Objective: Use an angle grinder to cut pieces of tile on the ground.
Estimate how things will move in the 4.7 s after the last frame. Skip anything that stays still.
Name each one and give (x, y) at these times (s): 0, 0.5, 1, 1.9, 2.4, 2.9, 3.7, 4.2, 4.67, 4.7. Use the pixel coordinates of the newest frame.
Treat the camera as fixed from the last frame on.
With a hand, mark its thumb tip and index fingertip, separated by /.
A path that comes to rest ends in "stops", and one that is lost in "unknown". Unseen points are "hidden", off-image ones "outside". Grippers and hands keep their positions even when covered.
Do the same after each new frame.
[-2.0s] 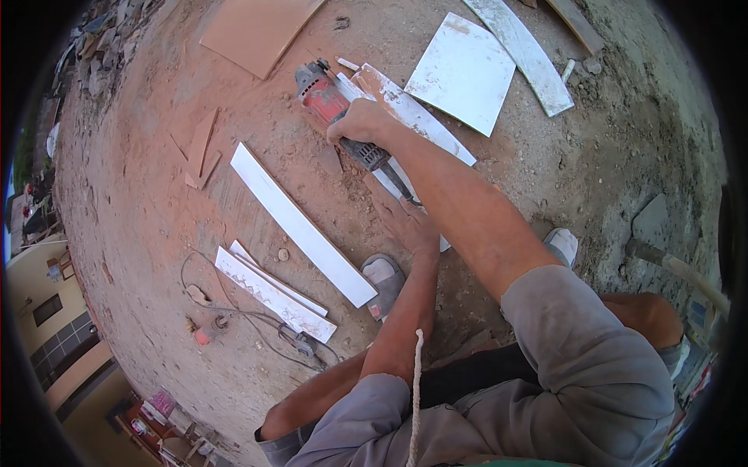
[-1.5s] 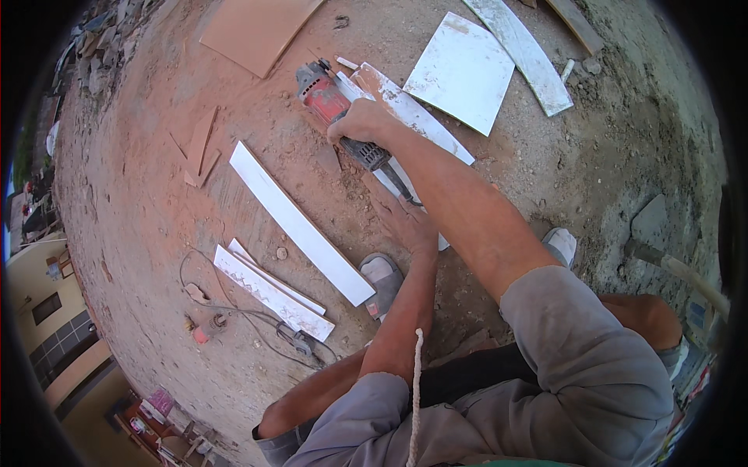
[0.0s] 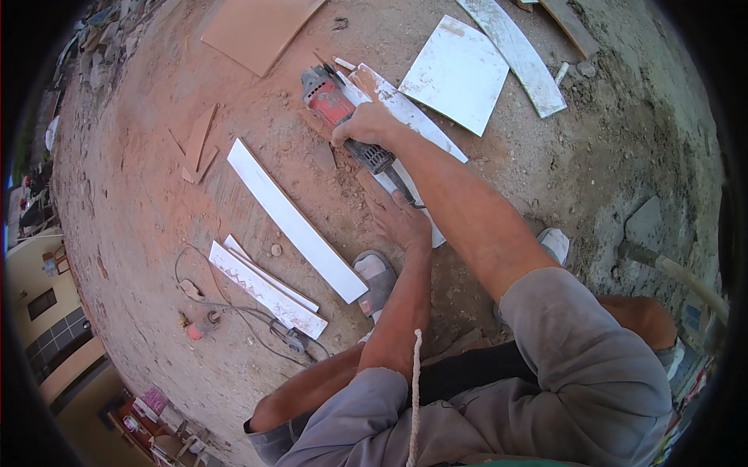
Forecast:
red and grey angle grinder: (342, 119) (345, 122) (349, 125) (354, 133) (357, 135) (360, 136) (365, 145) (369, 146) stops
right hand: (335, 147)/(359, 134) (339, 150)/(363, 139) (345, 153)/(366, 141) (352, 162)/(373, 150) (356, 167)/(377, 153) (357, 167)/(379, 153) (362, 174)/(382, 159) (367, 176)/(385, 162) (370, 181)/(390, 166) (370, 181)/(390, 166)

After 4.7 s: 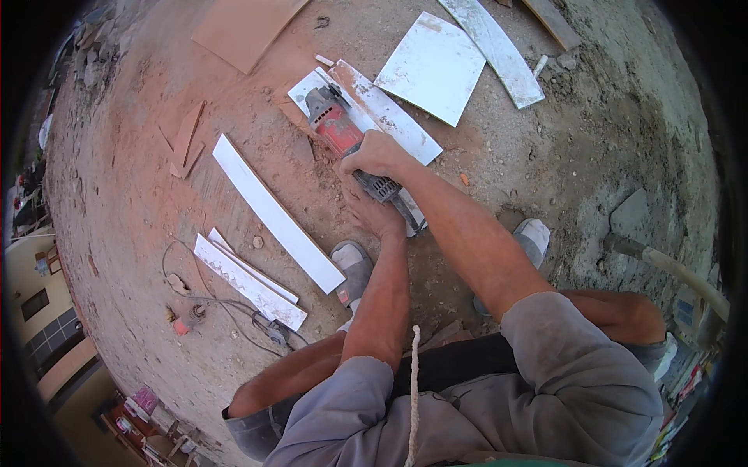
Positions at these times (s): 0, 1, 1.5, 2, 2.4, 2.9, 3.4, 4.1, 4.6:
red and grey angle grinder: (347, 142) (354, 148) (356, 149) (355, 150) (355, 152) (358, 155) (358, 157) (367, 162) (370, 169)
left hand: (375, 183)/(343, 173) (370, 182)/(349, 173) (355, 184)/(342, 173) (307, 111)/(275, 112) (312, 111)/(278, 109) stops
right hand: (346, 172)/(367, 158) (351, 176)/(372, 163) (353, 177)/(371, 165) (355, 180)/(375, 164) (355, 182)/(377, 164) (357, 184)/(381, 165) (359, 187)/(384, 167) (365, 193)/(389, 172) (369, 201)/(393, 175)

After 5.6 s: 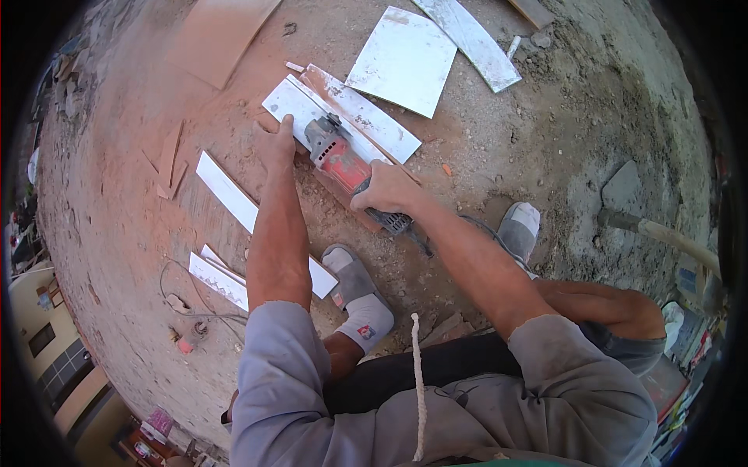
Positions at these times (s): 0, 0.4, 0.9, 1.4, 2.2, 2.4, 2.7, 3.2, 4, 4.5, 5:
red and grey angle grinder: (357, 176) (360, 178) (358, 181) (360, 182) (362, 185) (363, 185) (364, 187) (367, 190) (371, 194) (372, 195) (377, 197)

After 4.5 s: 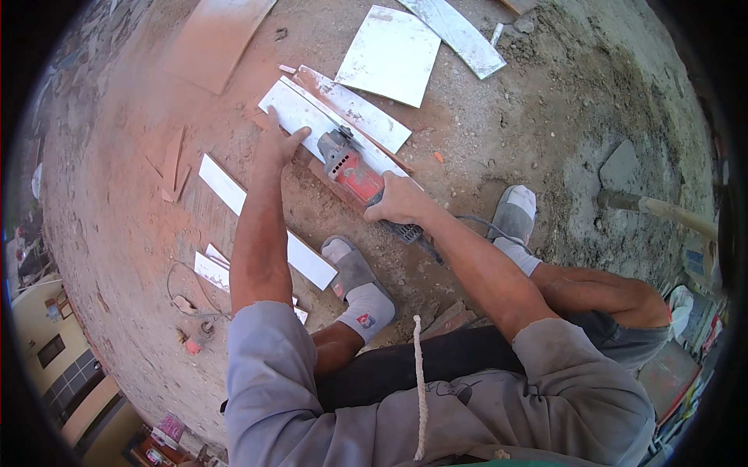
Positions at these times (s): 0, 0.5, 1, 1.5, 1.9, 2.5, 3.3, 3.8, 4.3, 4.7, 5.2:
red and grey angle grinder: (367, 186) (372, 187) (375, 190) (376, 192) (376, 194) (381, 196) (385, 200) (388, 201) (389, 202) (397, 206) (396, 204)
left hand: (309, 130)/(267, 108) (309, 130)/(267, 107) (309, 129)/(267, 108) (307, 129)/(267, 107) (306, 129)/(265, 111) (319, 141)/(285, 111) (328, 152)/(283, 117) (328, 150)/(281, 137) stops

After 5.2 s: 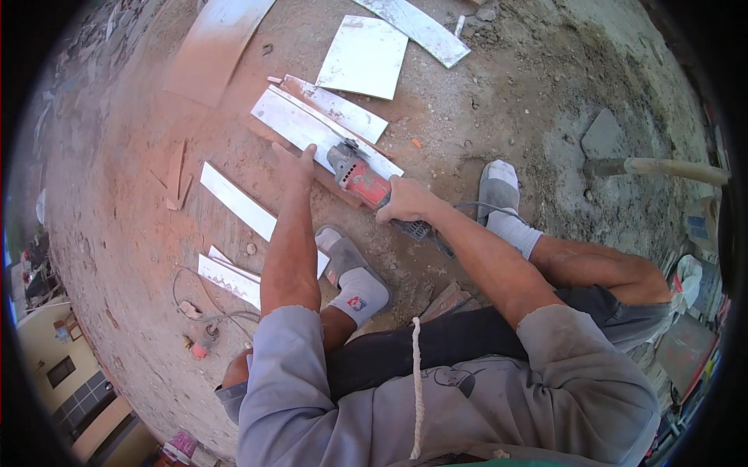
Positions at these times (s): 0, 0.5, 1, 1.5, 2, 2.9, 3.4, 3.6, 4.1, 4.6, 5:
red and grey angle grinder: (378, 191) (384, 198) (383, 198) (384, 199) (388, 203) (393, 207) (400, 211) (403, 212) (404, 215) stops
left hand: (314, 147)/(272, 147) (311, 148)/(269, 144) (312, 149)/(291, 134) stops
right hand: (383, 219)/(397, 192) (390, 226)/(405, 196) (387, 225)/(401, 196) (388, 225)/(402, 195) (392, 229)/(406, 201) (396, 235)/(410, 207) (403, 240)/(417, 212) (406, 241)/(420, 213) unknown

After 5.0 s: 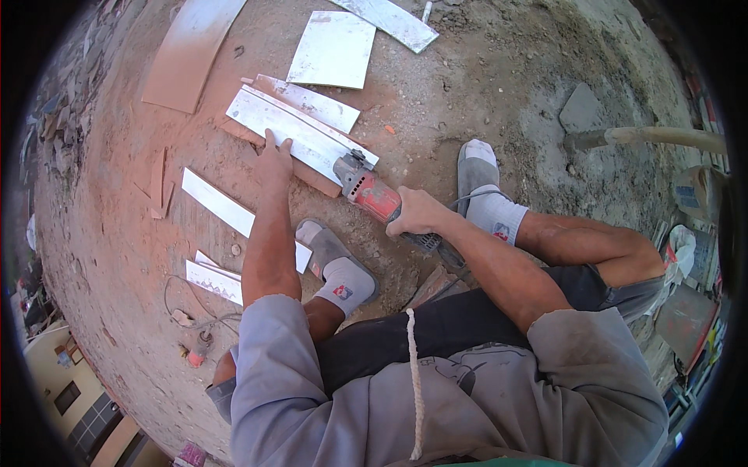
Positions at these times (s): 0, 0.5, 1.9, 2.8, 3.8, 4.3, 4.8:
red and grey angle grinder: (387, 204) (390, 206) (390, 208) (387, 204) (398, 101) (396, 95) (451, 22)
long white tile strip: (294, 132) (294, 131) (295, 134) (294, 134) (290, 143) (226, 258) (245, 283)
left hand: (289, 140)/(267, 131) (289, 141)/(266, 130) (288, 141)/(265, 130) (288, 142)/(265, 132) (314, 132)/(263, 137) (238, 245)/(200, 261) (247, 266)/(220, 285)
right hand: (392, 232)/(404, 204) (394, 234)/(405, 205) (395, 234)/(406, 205) (392, 230)/(404, 203) (394, 124)/(401, 124) (390, 105)/(392, 105) (436, 29)/(439, 34)

